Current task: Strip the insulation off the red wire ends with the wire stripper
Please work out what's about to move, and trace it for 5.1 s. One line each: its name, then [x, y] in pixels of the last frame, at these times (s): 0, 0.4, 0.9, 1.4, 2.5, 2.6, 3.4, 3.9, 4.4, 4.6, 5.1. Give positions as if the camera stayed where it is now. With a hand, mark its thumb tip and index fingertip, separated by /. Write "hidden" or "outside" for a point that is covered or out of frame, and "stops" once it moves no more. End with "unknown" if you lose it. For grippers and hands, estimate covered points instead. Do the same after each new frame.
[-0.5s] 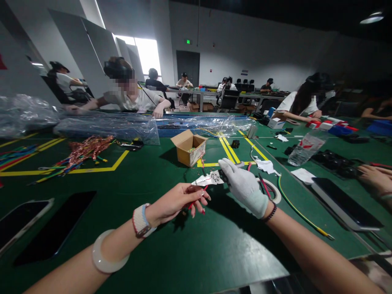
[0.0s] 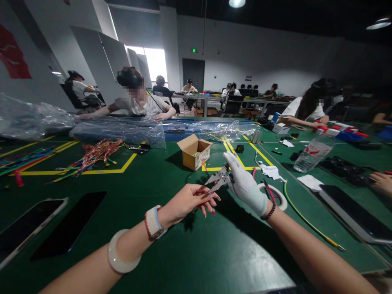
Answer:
metal wire stripper: [222, 176] [240, 170] [230, 175] [224, 181] [223, 185] [223, 185] [222, 184] stops
red wire with exposed copper strands: [207, 172] [224, 172] [213, 176] [191, 178] [188, 192] [189, 196] [191, 184] [197, 172] [190, 179] [190, 179] [187, 187]
left hand: [218, 195]/[219, 200] [236, 195]/[238, 196] [229, 190]/[227, 194] [226, 193]/[225, 195] [226, 194]/[228, 200] [226, 194]/[228, 202] [226, 194]/[229, 199] [225, 193]/[227, 196] stops
right hand: [233, 178]/[225, 155] [241, 174]/[237, 153] [240, 179]/[231, 161] [235, 185]/[229, 160] [235, 181]/[230, 174] [235, 180]/[231, 174] [234, 182]/[225, 168] [235, 183]/[226, 167] [232, 184]/[225, 165] [233, 183]/[225, 167] [235, 183]/[227, 165]

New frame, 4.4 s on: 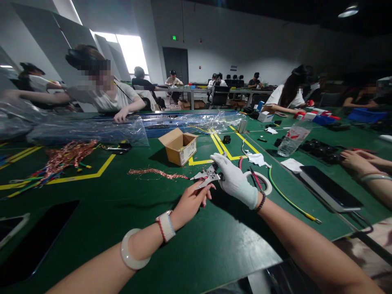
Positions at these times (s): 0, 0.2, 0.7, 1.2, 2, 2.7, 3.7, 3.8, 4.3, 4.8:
metal wire stripper: [209, 175] [209, 175] [210, 175] [209, 176] [207, 176] [207, 176] [209, 173] [209, 171] [217, 168] [213, 170]
red wire with exposed copper strands: [174, 176] [174, 176] [171, 184] [168, 196] [169, 197] [166, 198] [172, 173] [179, 165] [194, 165] [206, 163]
left hand: [211, 186]/[215, 188] [211, 186]/[215, 187] [210, 186]/[213, 187] [210, 185]/[213, 191] [208, 185]/[212, 195] [207, 186]/[210, 195] [208, 180]/[210, 186] [209, 181]/[212, 187] [205, 185]/[210, 184] [205, 189]/[212, 189]
right hand: [219, 176]/[210, 157] [220, 175]/[210, 160] [222, 174]/[212, 157] [216, 175]/[211, 160] [220, 176]/[211, 161] [220, 175]/[213, 165] [216, 176]/[214, 165] [217, 176]/[214, 161] [223, 169]/[219, 152] [222, 173]/[217, 149]

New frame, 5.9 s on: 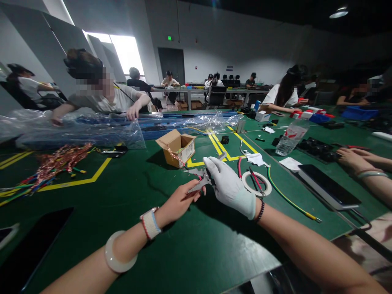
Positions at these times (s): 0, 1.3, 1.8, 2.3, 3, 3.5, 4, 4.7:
red wire with exposed copper strands: [185, 167] [200, 171] [201, 171] [201, 173] [197, 183] [195, 185] stops
left hand: [200, 194]/[206, 194] [196, 188]/[201, 193] [195, 189]/[201, 191] [194, 190]/[198, 192] [192, 189]/[198, 192] [193, 188]/[196, 195] [192, 188]/[196, 192] [194, 190]/[199, 194]
right hand: [215, 180]/[204, 159] [217, 179]/[213, 175] [217, 178]/[208, 169] [221, 177]/[205, 164] [218, 176]/[210, 171] [221, 179]/[208, 169] [217, 181]/[206, 173] [216, 183]/[210, 179]

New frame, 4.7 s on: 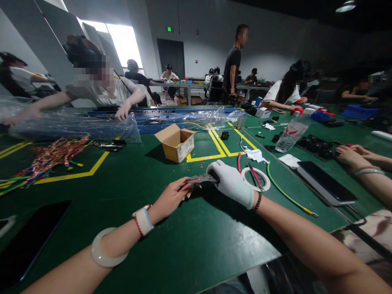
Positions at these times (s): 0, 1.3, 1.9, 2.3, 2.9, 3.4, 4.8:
metal wire stripper: [206, 177] [205, 176] [204, 177] [205, 177] [206, 178] [206, 176] [229, 155]
red wire with exposed copper strands: [194, 181] [194, 181] [193, 180] [192, 181] [193, 183] [194, 187] [167, 164]
right hand: [215, 177]/[209, 174] [214, 177]/[205, 171] [214, 178]/[205, 172] [214, 179]/[206, 173] [213, 180]/[209, 175] [216, 175]/[208, 168] [217, 158]/[214, 152]

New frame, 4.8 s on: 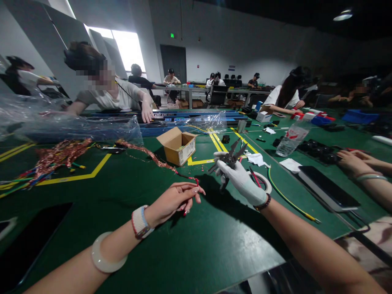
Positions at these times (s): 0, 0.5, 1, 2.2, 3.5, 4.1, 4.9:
metal wire stripper: [230, 159] [221, 164] [213, 171] [205, 177] [206, 174] [203, 179] [205, 179]
red wire with exposed copper strands: [168, 167] [176, 167] [180, 170] [182, 168] [188, 171] [188, 172] [190, 174]
right hand: [219, 162]/[215, 156] [214, 173]/[209, 159] [206, 182]/[205, 168] [219, 180]/[211, 157] [223, 175]/[212, 160] [216, 182]/[207, 160] [217, 178]/[208, 168]

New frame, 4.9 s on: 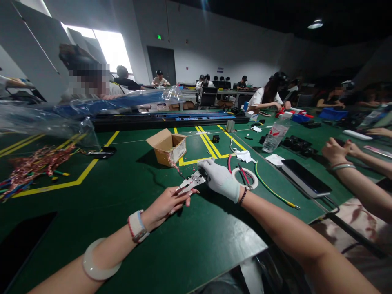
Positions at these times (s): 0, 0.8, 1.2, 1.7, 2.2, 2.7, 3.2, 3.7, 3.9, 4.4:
metal wire stripper: [195, 178] [193, 180] [192, 179] [197, 174] [205, 161] [207, 152] [175, 147] [174, 153] [181, 154] [190, 172]
red wire with exposed copper strands: [180, 173] [171, 173] [167, 177] [181, 170] [183, 176] [172, 165] [151, 165] [148, 167] [146, 166] [149, 160]
left hand: [194, 193]/[198, 191] [194, 194]/[197, 191] [193, 193]/[194, 191] [193, 190]/[194, 190] [193, 190]/[194, 191] [177, 177]/[178, 173] [159, 181]/[162, 176] [153, 178]/[155, 175] [150, 177]/[152, 175] [151, 169]/[153, 167]
right hand: [207, 176]/[198, 167] [208, 176]/[198, 168] [208, 175]/[199, 167] [211, 171]/[204, 168] [220, 159]/[214, 155] [218, 150]/[215, 146] [177, 151]/[180, 155] [175, 155]/[171, 159] [182, 158]/[180, 162] [193, 185]/[193, 184]

